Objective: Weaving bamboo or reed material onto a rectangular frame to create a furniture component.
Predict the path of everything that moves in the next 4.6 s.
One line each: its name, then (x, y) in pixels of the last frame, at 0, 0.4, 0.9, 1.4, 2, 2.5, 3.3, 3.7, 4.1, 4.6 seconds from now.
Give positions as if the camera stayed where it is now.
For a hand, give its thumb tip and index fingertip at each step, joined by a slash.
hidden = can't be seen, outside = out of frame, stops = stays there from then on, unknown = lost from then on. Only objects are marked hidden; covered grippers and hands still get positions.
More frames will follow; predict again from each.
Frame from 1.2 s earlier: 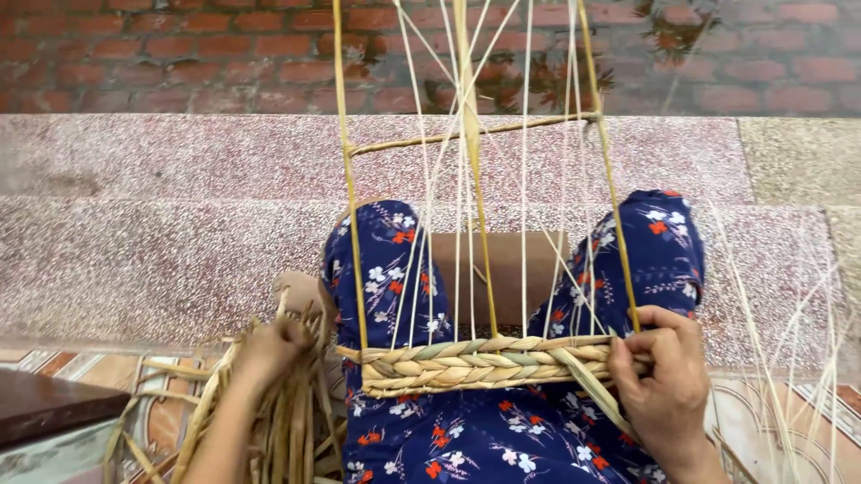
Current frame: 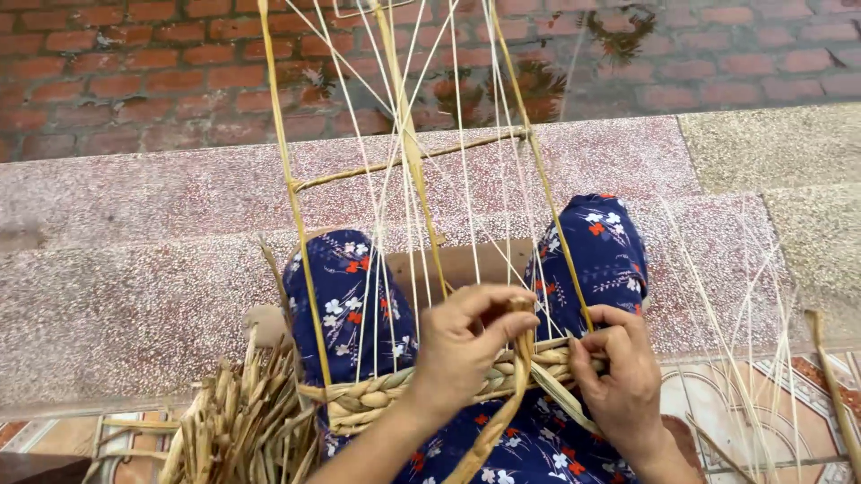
long golden reed strand: (500, 419) (505, 423) (679, 386) (701, 381) (734, 375) (741, 369) (664, 328) (733, 317) (708, 374) (615, 393)
short greenish reed strand: (561, 395) (561, 395) (561, 395) (593, 388) (583, 398) (587, 406) (558, 381) (761, 277) (611, 263) (640, 283)
left hand: (526, 316)/(528, 295) (548, 322)/(546, 298) (523, 309)/(498, 269) (533, 324)/(525, 327) (531, 328)/(522, 336) (539, 344)/(531, 346) (540, 326)/(531, 327) (556, 346)/(547, 338) (551, 339)/(541, 338) (545, 328)/(539, 328)
right hand: (573, 338)/(589, 343) (585, 350)/(593, 336) (758, 313)/(744, 302) (777, 394)/(752, 359) (555, 329)/(553, 317) (541, 337)/(530, 320) (549, 390)/(563, 355) (582, 334)/(593, 317) (566, 347)/(562, 335) (655, 309)/(629, 313)

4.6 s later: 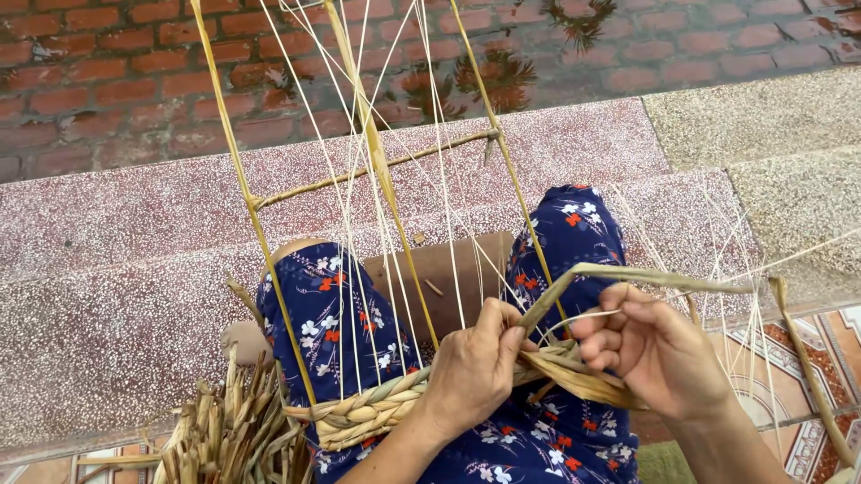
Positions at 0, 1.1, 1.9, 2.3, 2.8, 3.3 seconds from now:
long golden reed strand: (595, 386) (623, 374) (687, 215) (605, 214) (723, 272) (642, 258)
short greenish reed strand: (612, 273) (599, 334) (568, 356) (576, 352) (606, 365) (609, 380)
left hand: (523, 326)/(517, 326) (548, 334)/(522, 318) (553, 337)/(537, 337) (545, 343)/(535, 330) (548, 344)/(542, 328) (545, 337)/(539, 331)
right hand: (628, 297)/(603, 304) (609, 335)/(642, 333) (584, 344)/(570, 325) (560, 327)/(539, 323) (648, 298)/(633, 297) (590, 303)/(577, 293)

